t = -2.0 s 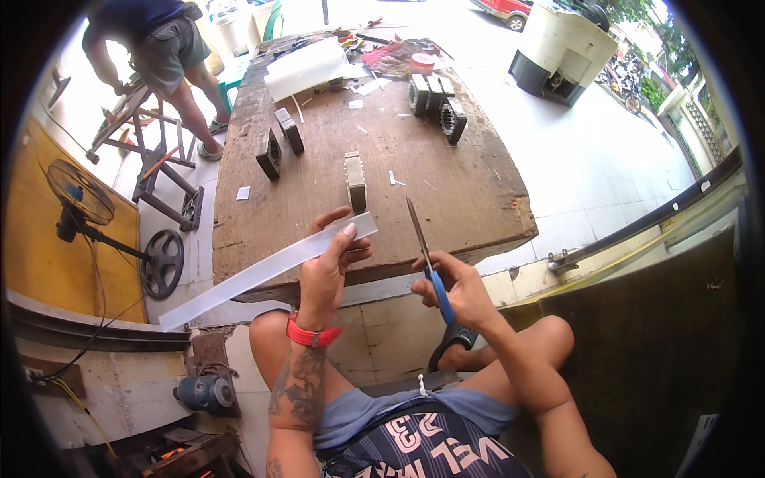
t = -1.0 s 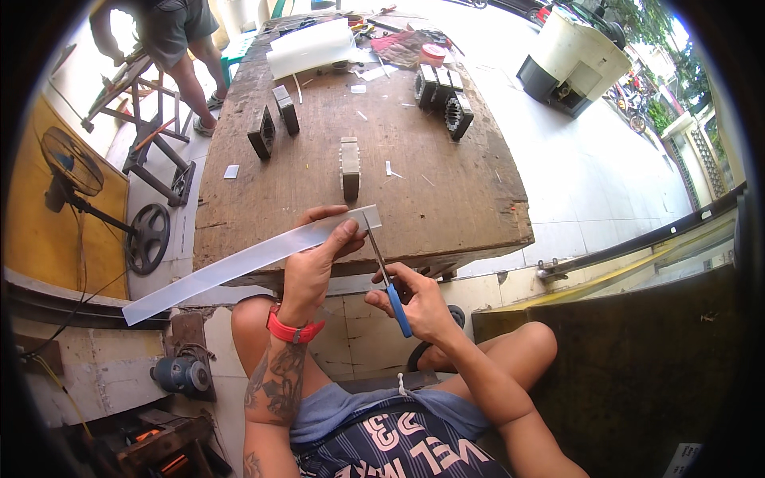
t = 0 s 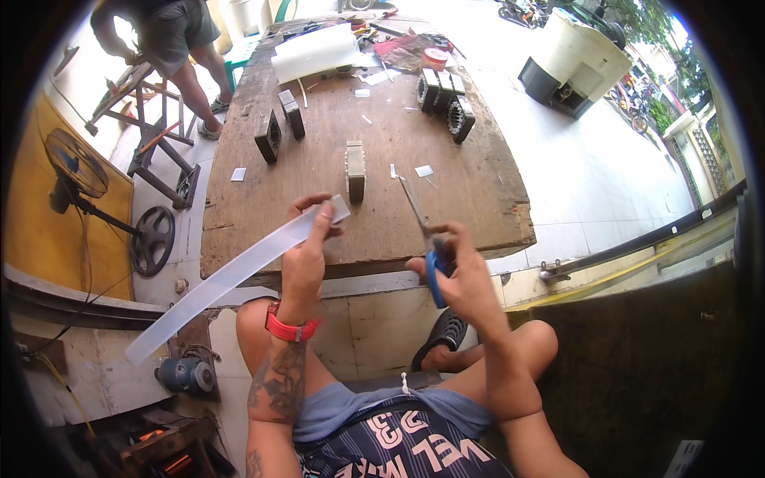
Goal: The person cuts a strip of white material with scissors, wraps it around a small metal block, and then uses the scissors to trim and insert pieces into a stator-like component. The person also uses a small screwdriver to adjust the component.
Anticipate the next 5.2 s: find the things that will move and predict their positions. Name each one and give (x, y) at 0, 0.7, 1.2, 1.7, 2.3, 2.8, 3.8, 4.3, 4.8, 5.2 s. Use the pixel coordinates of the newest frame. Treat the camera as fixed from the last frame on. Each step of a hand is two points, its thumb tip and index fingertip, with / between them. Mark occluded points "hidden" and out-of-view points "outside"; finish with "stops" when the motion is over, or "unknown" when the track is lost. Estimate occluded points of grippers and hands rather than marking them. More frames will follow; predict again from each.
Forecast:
blue-handled scissors: (429, 245) (483, 188) (483, 188) (483, 188) (483, 188) (483, 188) (483, 188) (483, 188) (483, 188) (485, 196)
long white plastic strip: (237, 270) (248, 227) (246, 236) (266, 257) (264, 262) (256, 250) (208, 237) (318, 143) (381, 138) (381, 138)
metal stator with white slot liners: (355, 171) (340, 198) (326, 203) (341, 217) (341, 220) (340, 219) (412, 97) (408, 88) stops
square slotted metal stator: (268, 136) (268, 136) (268, 136) (268, 136) (268, 136) (268, 136) (268, 136) (268, 136) (268, 137) (288, 180)
small white plastic piece: (423, 171) (411, 172) (395, 230) (378, 219) (359, 216) hidden hidden hidden hidden hidden
left hand: (322, 206)/(324, 196) (289, 166)/(332, 158) (272, 181)/(312, 164) (273, 195)/(326, 178) (271, 204)/(321, 182) (285, 187)/(330, 177) (234, 185)/(267, 182) (376, 254)/(362, 258) (272, 129)/(248, 131) (242, 174)/(285, 155)
right hand: (418, 263)/(435, 237) (394, 202)/(407, 181) (405, 241)/(405, 224) (381, 230)/(382, 213) (371, 237)/(367, 212) (349, 262)/(366, 190) (404, 105)/(411, 68) (347, 211)/(343, 209) (448, 163)/(459, 150) (490, 210)/(491, 190)

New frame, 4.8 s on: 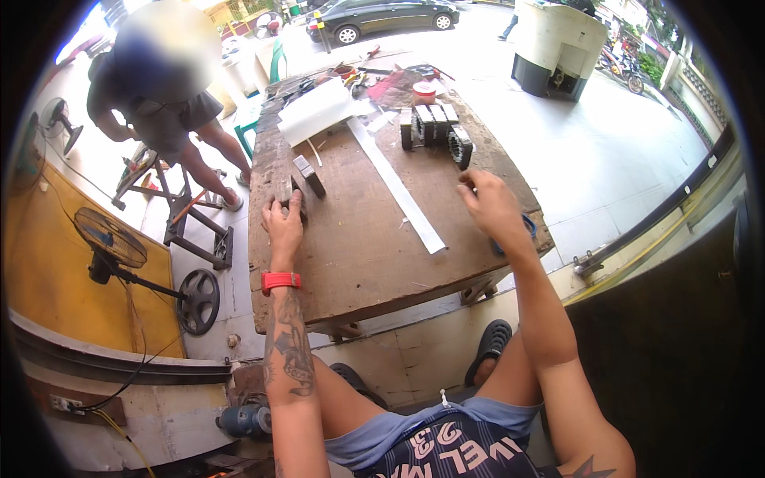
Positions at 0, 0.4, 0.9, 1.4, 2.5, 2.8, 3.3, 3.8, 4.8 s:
blue-handled scissors: (514, 229) (497, 214) (454, 200) (439, 251) (411, 283) (402, 284) (431, 248) (408, 253) (395, 264)
square slotted metal stator: (293, 200) (319, 240) (347, 255) (359, 260) (352, 265) (352, 264) (360, 264) (364, 265) (371, 268)
left hand: (295, 192)/(273, 195) (278, 240)/(312, 216) (299, 253)/(345, 224) (313, 258)/(352, 229) (312, 262)/(349, 238) (314, 259)/(349, 236) (327, 252)/(362, 233) (333, 248)/(369, 234) (337, 245)/(376, 239)
right hand: (458, 191)/(466, 177) (506, 225)/(503, 205) (456, 205)/(441, 198) (425, 263)/(425, 245) (399, 280)/(391, 262) (399, 279)/(386, 262) (417, 257)/(412, 238) (398, 262)/(394, 245) (398, 297)/(378, 238)

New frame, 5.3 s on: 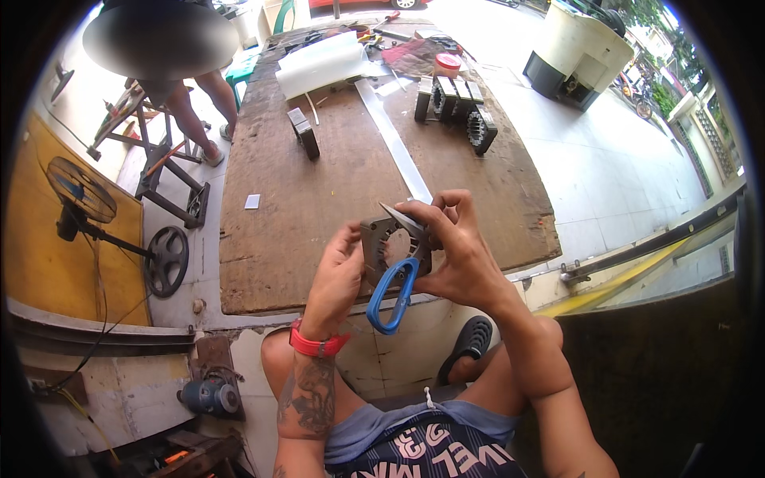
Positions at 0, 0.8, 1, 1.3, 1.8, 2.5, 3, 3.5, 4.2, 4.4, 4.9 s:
blue-handled scissors: (420, 241) (461, 263) (449, 279) (439, 273) (440, 249) (450, 248) (433, 270) (441, 244) (434, 243) (445, 237) (438, 261)
square slotted metal stator: (394, 247) (365, 241) (361, 241) (358, 244) (366, 245) (360, 237) (353, 241) (361, 245) (367, 245) (348, 239) (354, 237)
left hand: (367, 226)/(375, 213) (318, 226)/(354, 199) (307, 226)/(353, 203) (303, 229)/(353, 206) (321, 225)/(366, 205) (301, 224)/(357, 201) (304, 227)/(350, 203) (323, 230)/(359, 204) (333, 232)/(364, 207) (304, 226)/(341, 200) (298, 225)/(338, 200)
right hand: (400, 280)/(402, 208) (422, 248)/(418, 215) (407, 262)/(404, 240) (401, 260)/(395, 236) (406, 249)/(402, 240) (412, 243)/(405, 228) (394, 256)/(391, 238) (404, 247)/(400, 234) (399, 239)/(401, 236) (407, 233)/(404, 230) (397, 251)/(396, 232)

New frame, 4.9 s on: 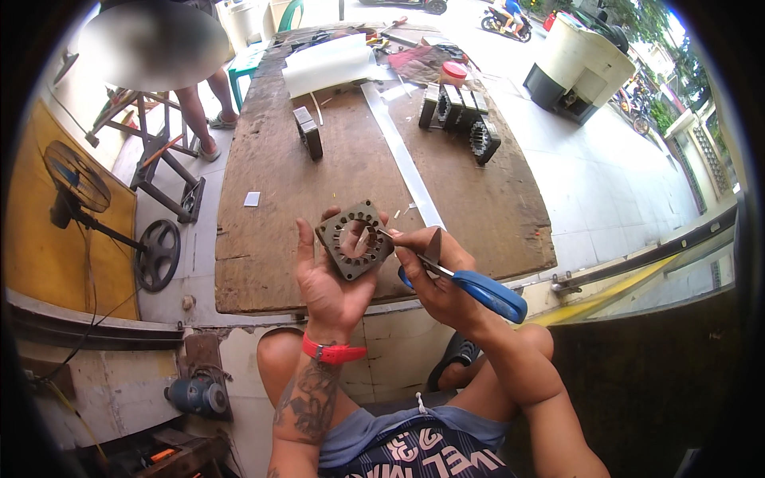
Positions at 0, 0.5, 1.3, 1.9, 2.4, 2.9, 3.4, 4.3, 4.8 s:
blue-handled scissors: (440, 268) (436, 264) (419, 289) (425, 296) (409, 300) (439, 256) (425, 272) (439, 259) (432, 260)
left hand: (300, 226)/(341, 202) (302, 236)/(350, 211) (317, 219)/(371, 221) (310, 220)/(358, 215) (316, 222)/(369, 216) (311, 231)/(353, 206) (315, 238)/(344, 225) (318, 232)/(356, 208) (314, 239)/(346, 210)
right hand: (399, 257)/(399, 238) (400, 256)/(398, 245) (418, 283)/(394, 262) (417, 290)/(401, 273) (399, 288)/(388, 270) (405, 251)/(407, 236) (392, 260)/(397, 243) (401, 259)/(407, 244) (398, 255)/(402, 245)

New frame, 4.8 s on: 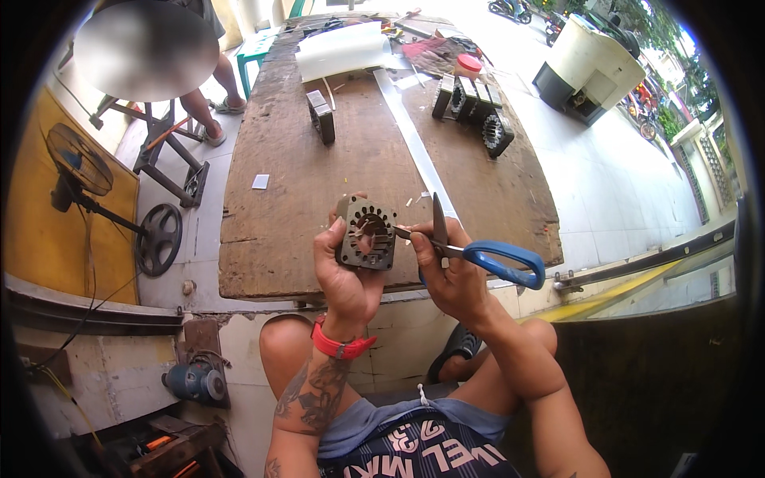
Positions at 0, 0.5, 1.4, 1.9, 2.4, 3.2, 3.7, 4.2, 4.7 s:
blue-handled scissors: (445, 249) (447, 246) (443, 275) (435, 249) (435, 251) (458, 225) (426, 238) (438, 244) (453, 234)
square slotted metal stator: (367, 234) (370, 236) (361, 236) (364, 235) (368, 244) (354, 220) (366, 227) (376, 239) (352, 222)
left hand: (326, 223)/(358, 196) (339, 222)/(361, 194) (299, 209)/(368, 197) (314, 215)/(365, 199) (324, 226)/(376, 209) (306, 202)/(347, 180) (331, 212)/(358, 184) (359, 227)/(384, 202) (303, 208)/(350, 180)
right hand: (411, 242)/(415, 232) (414, 239)/(418, 232) (412, 270)/(408, 242) (423, 259)/(435, 253) (416, 255)/(423, 266) (443, 237)/(437, 208) (438, 257)/(433, 228) (438, 257)/(444, 246) (438, 242)/(440, 236)

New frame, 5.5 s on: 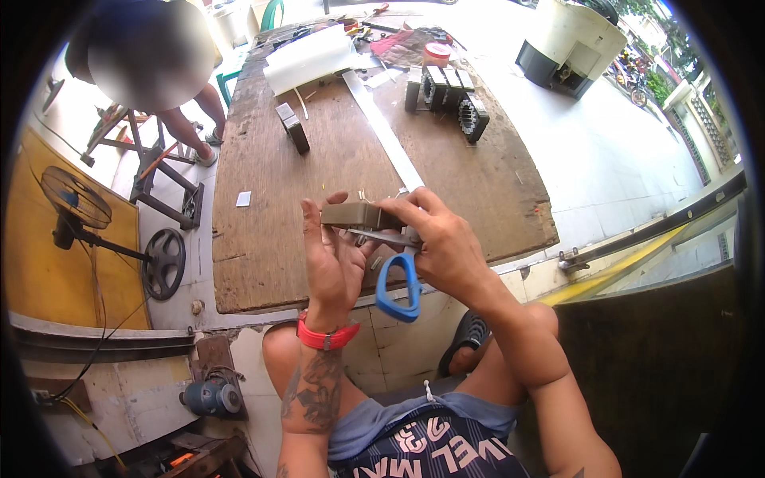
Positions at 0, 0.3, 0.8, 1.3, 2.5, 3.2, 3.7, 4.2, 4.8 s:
blue-handled scissors: (404, 245) (416, 218) (437, 254) (415, 262) (414, 264) (415, 247) (398, 268) (408, 268) (400, 272)
square slotted metal stator: (361, 217) (362, 220) (336, 213) (344, 220) (341, 230) (317, 217) (329, 219) (338, 224) (363, 232)
left hand: (318, 204)/(346, 198) (321, 197)/(361, 183) (277, 206)/(335, 168) (298, 221)/(344, 173) (299, 236)/(348, 189) (264, 213)/(313, 177) (267, 206)/(333, 182) (298, 216)/(349, 187) (335, 224)/(377, 200)
right hand: (383, 244)/(380, 200) (386, 214)/(385, 190) (406, 245)/(395, 220) (386, 256)/(383, 241) (384, 254)/(376, 253) (390, 245)/(382, 231) (382, 271)/(366, 246) (394, 271)/(380, 249) (392, 276)/(381, 256)

